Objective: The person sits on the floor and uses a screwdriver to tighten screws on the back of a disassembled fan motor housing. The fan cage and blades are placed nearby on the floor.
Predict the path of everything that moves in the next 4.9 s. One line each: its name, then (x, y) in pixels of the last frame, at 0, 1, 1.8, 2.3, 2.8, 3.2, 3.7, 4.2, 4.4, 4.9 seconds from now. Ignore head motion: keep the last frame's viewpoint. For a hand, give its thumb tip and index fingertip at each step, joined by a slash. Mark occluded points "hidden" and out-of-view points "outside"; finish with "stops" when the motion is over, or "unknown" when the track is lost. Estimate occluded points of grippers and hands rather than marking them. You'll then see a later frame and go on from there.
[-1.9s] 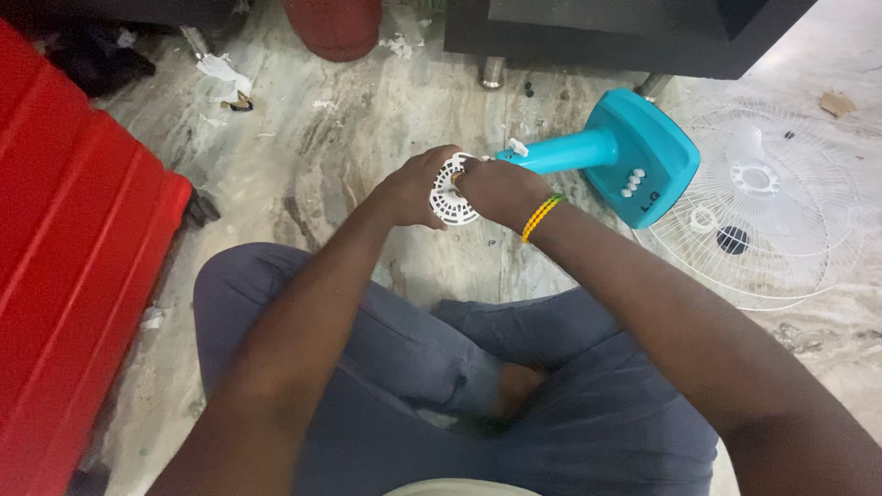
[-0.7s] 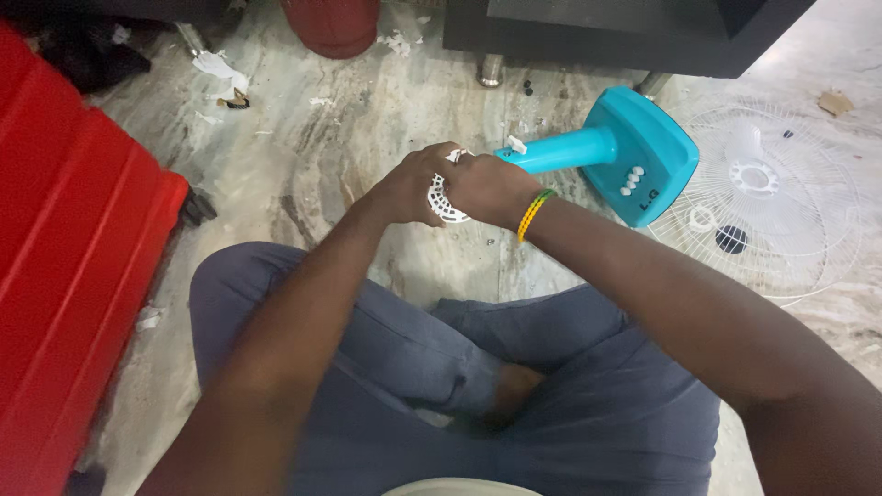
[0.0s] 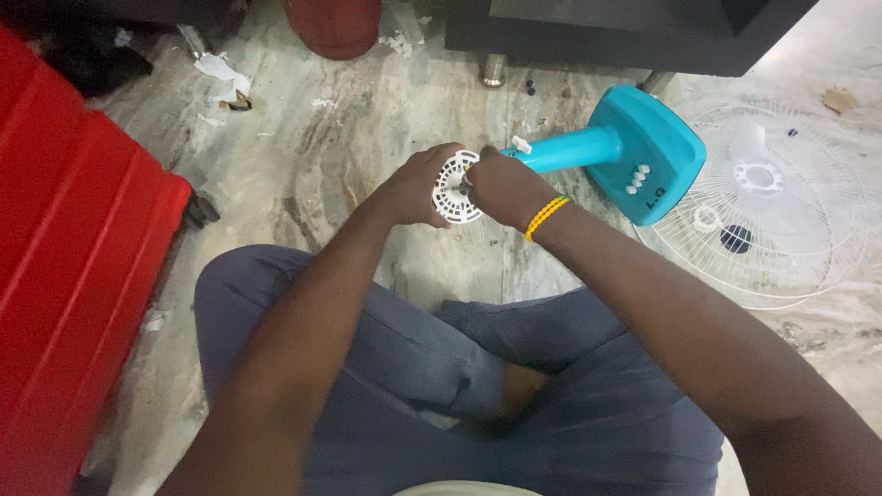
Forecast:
left hand: (446, 231)/(463, 149) (448, 230)/(463, 148) (444, 232)/(461, 148) (443, 232)/(458, 146) (440, 227)/(462, 148) (435, 230)/(462, 155) (440, 226)/(447, 142) (439, 230)/(450, 148) stops
right hand: (473, 192)/(477, 188) (467, 190)/(475, 187) (474, 194)/(479, 188) (473, 192)/(473, 186) (468, 194)/(470, 193) (458, 189)/(464, 188) (451, 193)/(457, 190) (458, 181)/(461, 179) (457, 185)/(457, 181) (456, 183)/(464, 180)

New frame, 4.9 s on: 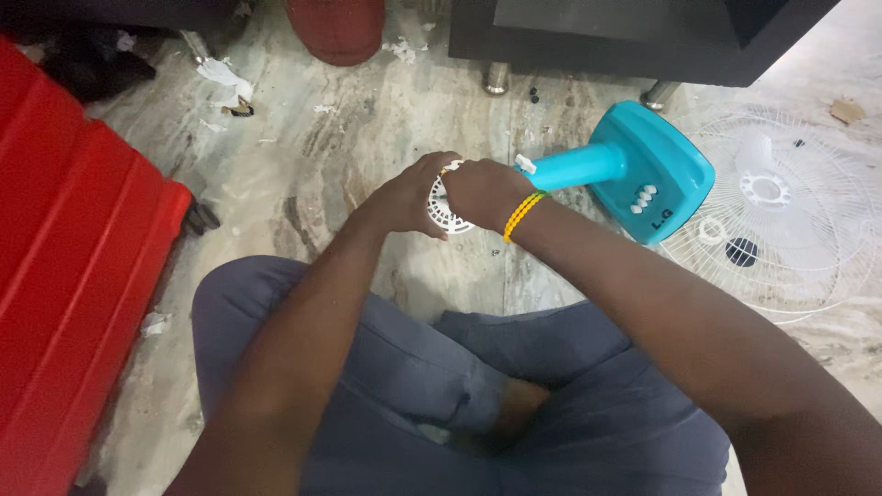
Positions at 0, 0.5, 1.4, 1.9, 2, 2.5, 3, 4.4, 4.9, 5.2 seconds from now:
teal table fan with white motor housing: (588, 164) (589, 166) (585, 169) (584, 170) (587, 168) (586, 164) (593, 169) (601, 183) (596, 183) (591, 180)
green-handled screwdriver: hidden hidden (451, 193) (448, 177) (450, 173) (440, 166) (443, 172) (458, 174) (454, 177) (458, 169)
left hand: (441, 242)/(454, 158) (441, 243)/(454, 156) (442, 245)/(452, 156) (436, 240)/(457, 164) (433, 237)/(450, 154) (438, 236)/(441, 139) (440, 240)/(448, 156) (447, 248)/(458, 166) (443, 248)/(447, 165) (439, 245)/(445, 161)
right hand: (457, 196)/(465, 192) (461, 198)/(457, 193) (454, 203)/(457, 181) (439, 186)/(457, 166) (435, 186)/(451, 167) (431, 176)/(444, 163) (436, 184)/(447, 174) (445, 184)/(446, 167) (454, 175)/(455, 163) (449, 175)/(457, 159)

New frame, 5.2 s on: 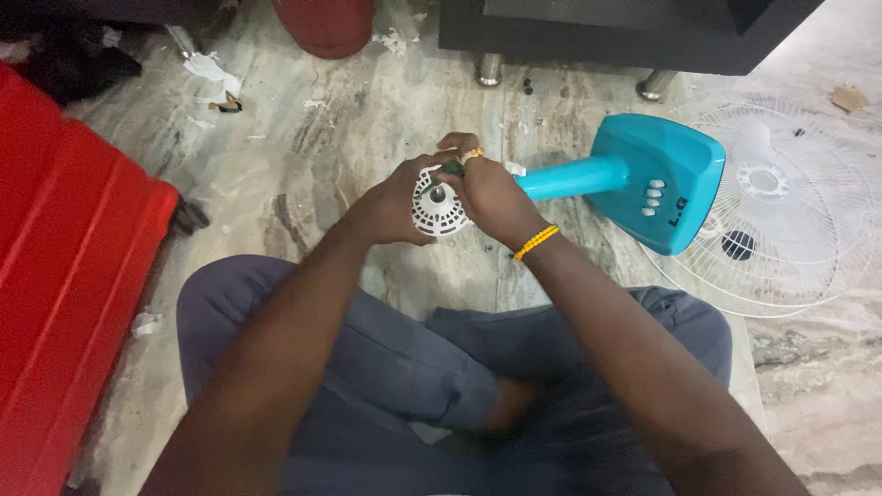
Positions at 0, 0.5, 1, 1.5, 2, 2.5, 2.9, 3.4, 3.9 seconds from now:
teal table fan with white motor housing: (587, 176) (596, 180) (596, 182) (600, 187) (595, 192) (599, 187) stops
green-handled screwdriver: (449, 169) (430, 173) (439, 178) (447, 183) (457, 196) (457, 204) (464, 203) stops
left hand: (433, 246)/(437, 160) (437, 250)/(441, 176) (438, 251)/(446, 171) (436, 257)/(445, 166) (427, 262)/(460, 185) stops
right hand: (439, 175)/(448, 159) (419, 183)/(412, 149) (428, 194)/(424, 141) (436, 193)/(448, 173) (448, 206)/(447, 180) (458, 217)/(451, 192) (467, 209)/(465, 191) (462, 217)/(462, 197) (462, 219)/(459, 201)

